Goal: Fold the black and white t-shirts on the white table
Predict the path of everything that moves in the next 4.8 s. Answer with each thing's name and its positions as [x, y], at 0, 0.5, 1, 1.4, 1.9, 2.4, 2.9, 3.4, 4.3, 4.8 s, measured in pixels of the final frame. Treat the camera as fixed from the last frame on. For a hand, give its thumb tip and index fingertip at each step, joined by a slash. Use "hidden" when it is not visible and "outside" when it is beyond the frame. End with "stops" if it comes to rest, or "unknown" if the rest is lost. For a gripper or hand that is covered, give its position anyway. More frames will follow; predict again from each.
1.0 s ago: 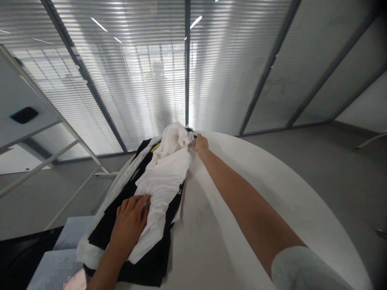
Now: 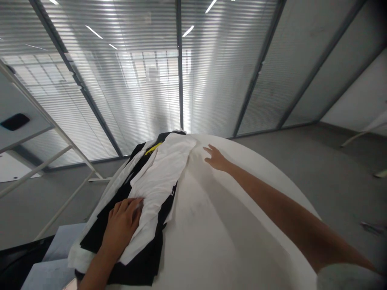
white t-shirt: [156, 182] [152, 196] stops
left hand: [138, 209]/[142, 200] [194, 203]/[197, 187] [205, 210]/[203, 191] unknown
right hand: [203, 157]/[202, 150] [227, 198]/[221, 180] unknown

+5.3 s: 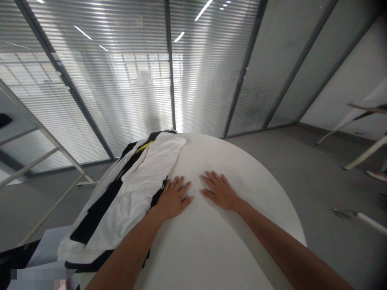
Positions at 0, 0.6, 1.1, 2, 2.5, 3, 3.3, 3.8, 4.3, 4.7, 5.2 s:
white t-shirt: [140, 183] [140, 183] [140, 183] [140, 183] [140, 183] [140, 183] [140, 183] [149, 185] [166, 185] [179, 191] [202, 200]
right hand: [203, 191]/[202, 176] [203, 191]/[201, 176] [203, 191]/[201, 177] [203, 191]/[201, 177] [203, 191]/[201, 177] [203, 191]/[202, 177] [210, 186]/[203, 180] [212, 185]/[204, 182] [215, 171]/[204, 180] [238, 190]/[227, 186] [258, 203]/[254, 202]

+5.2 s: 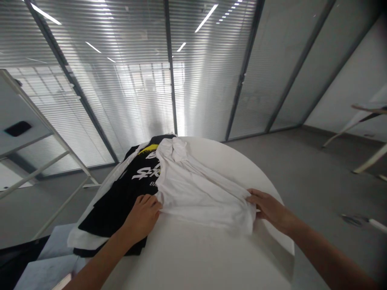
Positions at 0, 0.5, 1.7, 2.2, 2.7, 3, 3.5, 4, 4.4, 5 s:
white t-shirt: [193, 195] [191, 221] [185, 209] [182, 199] [185, 196] [185, 199] [186, 199] [182, 198] stops
right hand: [245, 198]/[243, 199] [240, 198]/[241, 203] [195, 160]/[199, 155] [203, 152]/[204, 156] [214, 148]/[215, 147] [204, 156]/[208, 150] [212, 153]/[213, 149] [198, 159]/[200, 154] stops

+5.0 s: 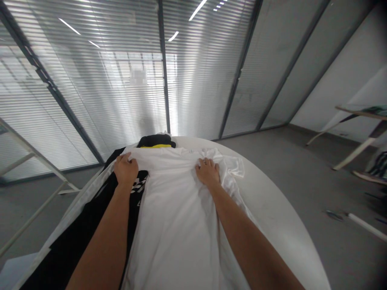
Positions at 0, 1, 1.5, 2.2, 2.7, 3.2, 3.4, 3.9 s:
white t-shirt: [181, 219] [181, 220] [180, 219] [180, 218] [185, 221] [185, 221] [185, 221] [190, 220]
left hand: [132, 160]/[131, 154] [136, 160]/[132, 153] [135, 164]/[134, 157] [136, 162]/[135, 149] [174, 173]/[181, 154] [169, 173]/[169, 164] stops
right hand: [198, 166]/[200, 159] [197, 166]/[200, 159] [197, 166]/[199, 159] [196, 167]/[199, 159] [196, 166]/[198, 159] [196, 166]/[198, 159] [198, 164]/[198, 158] [229, 161]/[233, 156]

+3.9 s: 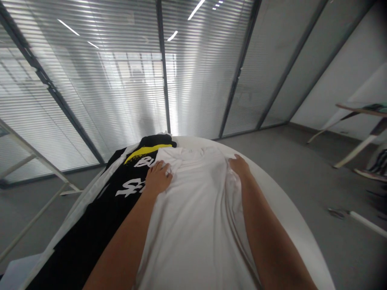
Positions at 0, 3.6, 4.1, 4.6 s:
right hand: [231, 160]/[235, 155] [220, 165]/[218, 163] [218, 162]/[216, 157] [219, 163]/[217, 158]

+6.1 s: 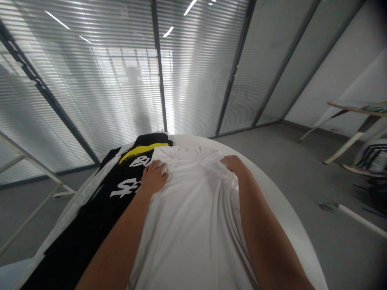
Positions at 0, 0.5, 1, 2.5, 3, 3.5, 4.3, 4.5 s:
white t-shirt: [189, 217] [189, 218] [187, 218] [180, 222] [175, 220] [170, 220] [173, 211] [173, 209]
left hand: [166, 172]/[166, 164] [166, 172]/[166, 164] [168, 170]/[169, 161] [174, 172]/[171, 156] [165, 160]/[163, 146] [153, 162]/[155, 150] [153, 164]/[156, 153] [153, 164]/[156, 153]
right hand: [221, 162]/[218, 160] [216, 160]/[212, 154] [204, 155]/[199, 148] [180, 189]/[183, 182] [171, 174]/[174, 176] [157, 188]/[160, 190] [182, 151]/[180, 150] [180, 147]/[177, 145]

